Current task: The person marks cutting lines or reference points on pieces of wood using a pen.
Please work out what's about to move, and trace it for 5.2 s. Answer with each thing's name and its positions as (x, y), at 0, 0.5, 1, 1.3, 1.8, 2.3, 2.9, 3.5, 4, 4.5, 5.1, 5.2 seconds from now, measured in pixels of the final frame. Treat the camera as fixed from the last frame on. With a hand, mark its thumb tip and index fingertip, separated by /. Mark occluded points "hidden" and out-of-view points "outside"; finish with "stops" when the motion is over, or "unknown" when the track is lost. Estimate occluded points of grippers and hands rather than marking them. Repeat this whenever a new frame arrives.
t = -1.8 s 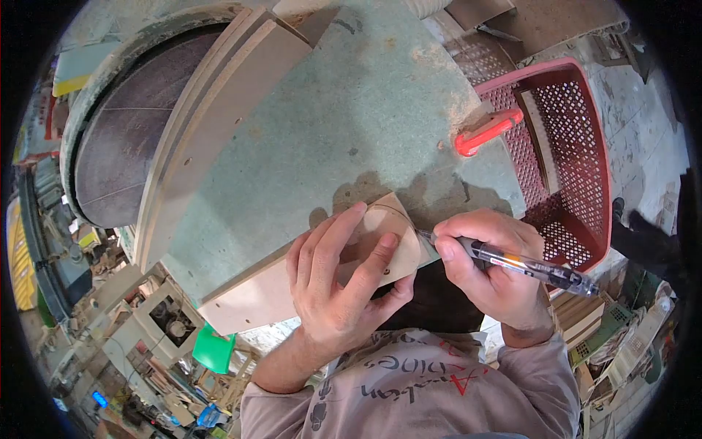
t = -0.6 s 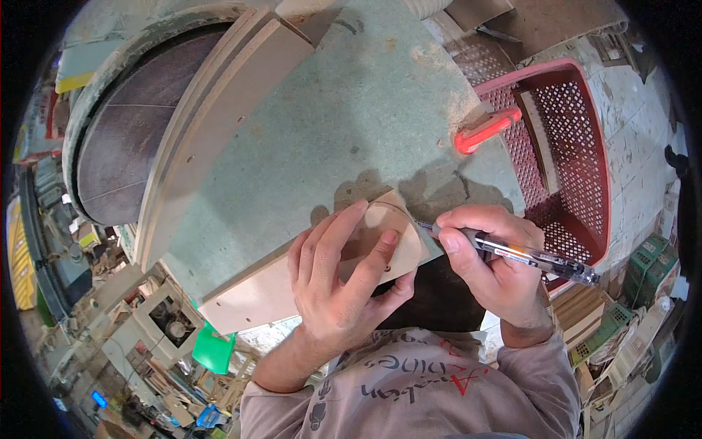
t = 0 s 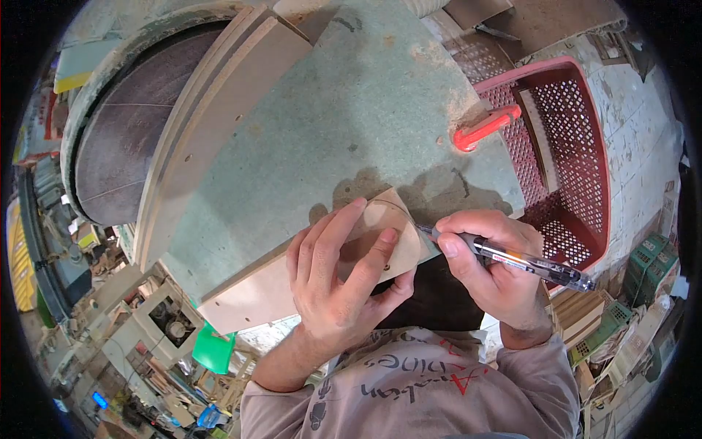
clear and black pen: (508, 258) (507, 254) (502, 274) (494, 295) (506, 297) (495, 300) (498, 295) (538, 244) (470, 324) (446, 296) (438, 297) (435, 304)
wooden template with rounded end: (307, 274) (306, 274) (305, 274) (306, 275) (306, 274) (306, 276) (306, 274) (301, 277) (295, 258) (250, 224) (238, 203) (238, 203)
left hand: (395, 267)/(394, 232) (396, 267)/(393, 234) (395, 265)/(392, 232) (400, 267)/(388, 235) (391, 267)/(388, 233) (391, 266)/(389, 233) (393, 270)/(392, 232) (390, 267)/(390, 232) (311, 303)/(290, 274) (270, 293)/(245, 260) (297, 315)/(265, 279) (301, 317)/(268, 281)
right hand: (442, 241)/(447, 227) (437, 241)/(447, 222) (439, 258)/(450, 238) (435, 273)/(446, 256) (442, 283)/(457, 267) (430, 283)/(441, 271) (433, 276)/(445, 267) (473, 226)/(480, 209) (443, 300)/(439, 286) (420, 283)/(418, 274) (416, 282)/(413, 271) (416, 290)/(411, 279)

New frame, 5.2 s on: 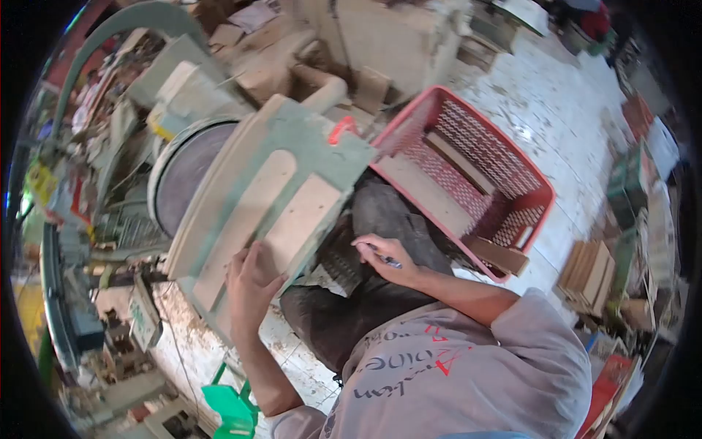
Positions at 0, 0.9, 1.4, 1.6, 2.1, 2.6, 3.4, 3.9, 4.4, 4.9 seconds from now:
clear and black pen: (384, 258) (492, 228) (538, 215) (519, 207) (501, 179) (505, 172) (473, 197) (463, 191) (467, 188) (432, 178)
rectangular wooden plank: (279, 246) (341, 135) (492, 168) (476, 171) (464, 160) (466, 155) (452, 161) stops
rectangular wooden plank: (213, 192) (213, 192) (213, 192) (213, 192) (213, 192) (213, 192) (213, 192) (218, 201) (225, 212) (264, 240)
left hand: (285, 281)/(260, 243) (387, 166)/(330, 121) (396, 255)/(391, 223) (371, 264)/(361, 243) (355, 272)/(348, 252) (356, 271)/(349, 254) (326, 264)/(313, 236) (206, 244)/(185, 229) (205, 253)/(200, 241) (235, 289)/(224, 281)
right hand: (362, 248)/(356, 243) (470, 209)/(475, 200) (532, 202)/(532, 203) (511, 195)/(513, 196) (492, 173)/(494, 176) (497, 169)/(501, 169) (475, 186)/(472, 187) (462, 174)/(457, 178) (462, 177)/(457, 179) (411, 160)/(404, 146)

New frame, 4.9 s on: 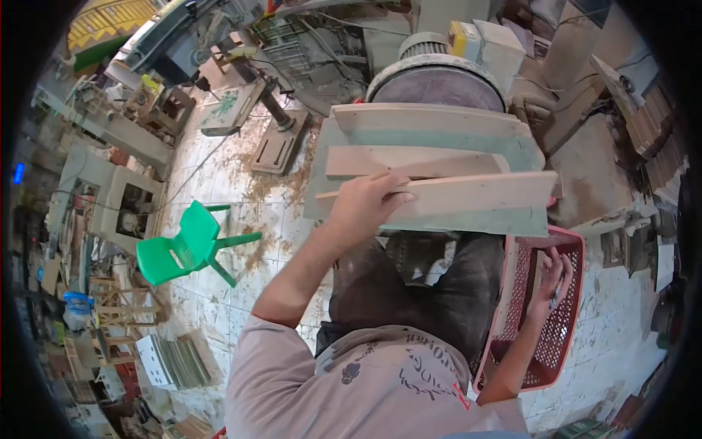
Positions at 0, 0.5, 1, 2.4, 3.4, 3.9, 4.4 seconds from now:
clear and black pen: (555, 290) (543, 284) (489, 282) (500, 291) (525, 189) (542, 224) (534, 235)
wooden template with rounded end: (418, 161) (418, 161) (418, 161) (418, 161) (421, 164) (421, 188) (416, 202)
rectangular wooden plank: (444, 194) (435, 208) (432, 216) (441, 199) (389, 210) stops
left hand: (408, 199)/(403, 183) (411, 194)/(398, 194) (448, 245)/(436, 220) (427, 225)/(450, 212) (329, 165)/(328, 161) (316, 180)/(321, 176) (315, 194)/(317, 192)
right hand: (562, 268)/(561, 255) (542, 261)/(545, 250) (469, 277)/(474, 258) (486, 271)/(497, 261) (514, 174)/(516, 169) (533, 202)/(532, 195) (525, 215)/(524, 209)

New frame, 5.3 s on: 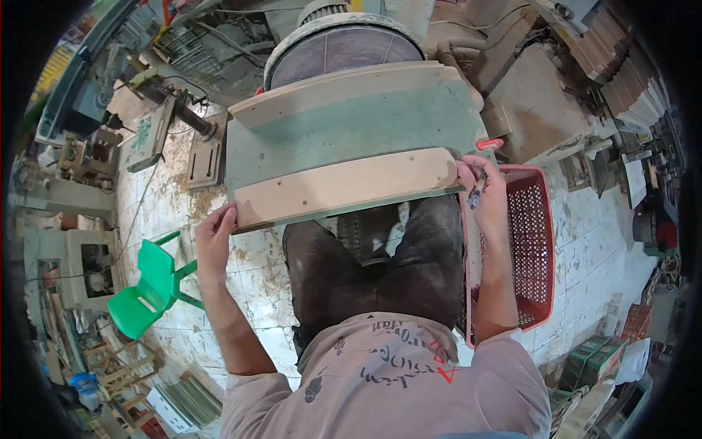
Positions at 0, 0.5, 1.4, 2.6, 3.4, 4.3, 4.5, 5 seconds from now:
clear and black pen: (477, 192) (443, 175) (441, 171) (474, 189) (470, 190) (481, 189) (481, 191) (501, 177)
wooden template with rounded end: (347, 182) (344, 184) (343, 185) (332, 187) (340, 186) (373, 181) (378, 178) (381, 174)
rectangular wooden plank: (349, 202) (344, 206) (342, 203) (335, 207) (346, 205) (354, 196) stops
left hand: (231, 210)/(234, 204) (267, 220)/(263, 184) (269, 224)/(269, 192) (237, 210)/(239, 201) (238, 210)/(237, 198) (431, 193)/(437, 165) stops
right hand: (460, 168)/(462, 158) (429, 198)/(423, 162) (430, 196)/(424, 165) (458, 169)/(463, 169) (454, 171)/(462, 168) (476, 163)/(476, 160) (474, 165)/(475, 160) (491, 160)/(483, 150)

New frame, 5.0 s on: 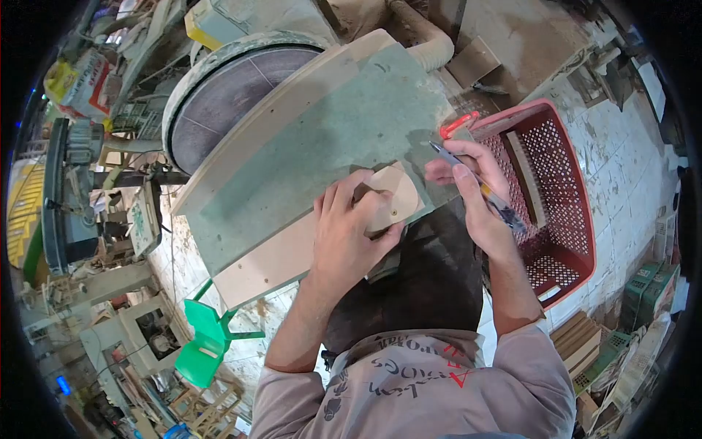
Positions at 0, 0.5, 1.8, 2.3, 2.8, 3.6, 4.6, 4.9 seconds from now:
clear and black pen: (478, 187) (455, 134) (439, 139) (448, 141) (453, 147) (470, 165) (478, 180) (475, 180)
wooden template with rounded end: (314, 241) (322, 229) (329, 223) (330, 227) (329, 224) (331, 220) stops
left hand: (392, 227)/(383, 198) (391, 232)/(386, 200) (394, 230)/(391, 201) (395, 242)/(393, 198) (397, 239)/(393, 197) (395, 235)/(391, 198) stops
right hand: (455, 166)/(444, 150) (409, 148)/(410, 149) (395, 158)/(403, 156) (401, 159)/(410, 158) (403, 162)/(414, 162) (420, 172)/(428, 173) (427, 181)/(432, 179) (425, 181)/(431, 180)

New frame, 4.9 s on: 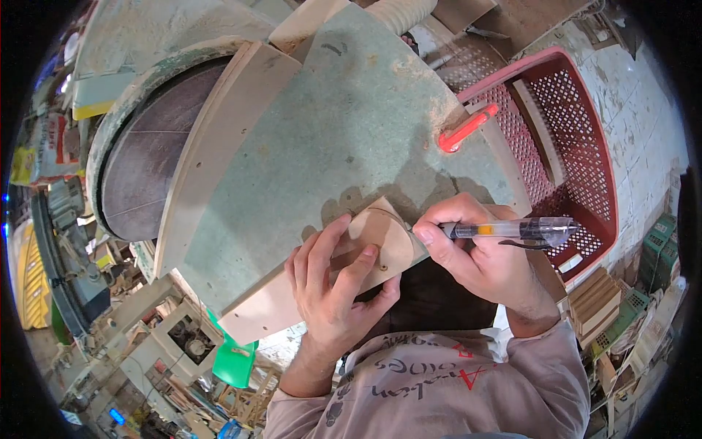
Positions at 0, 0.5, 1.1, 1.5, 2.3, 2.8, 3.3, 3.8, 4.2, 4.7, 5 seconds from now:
clear and black pen: (494, 229) (494, 238) (493, 287) (489, 286) (499, 266) (493, 270) (499, 235) (493, 242) (490, 281) stops
right hand: (419, 237)/(429, 229) (420, 244)/(431, 233) (432, 277)/(436, 266) (429, 278)/(432, 266) (434, 261)/(440, 251) (427, 270)/(431, 257) (427, 241)/(435, 226) (425, 246)/(433, 231) (426, 275)/(429, 260) stops

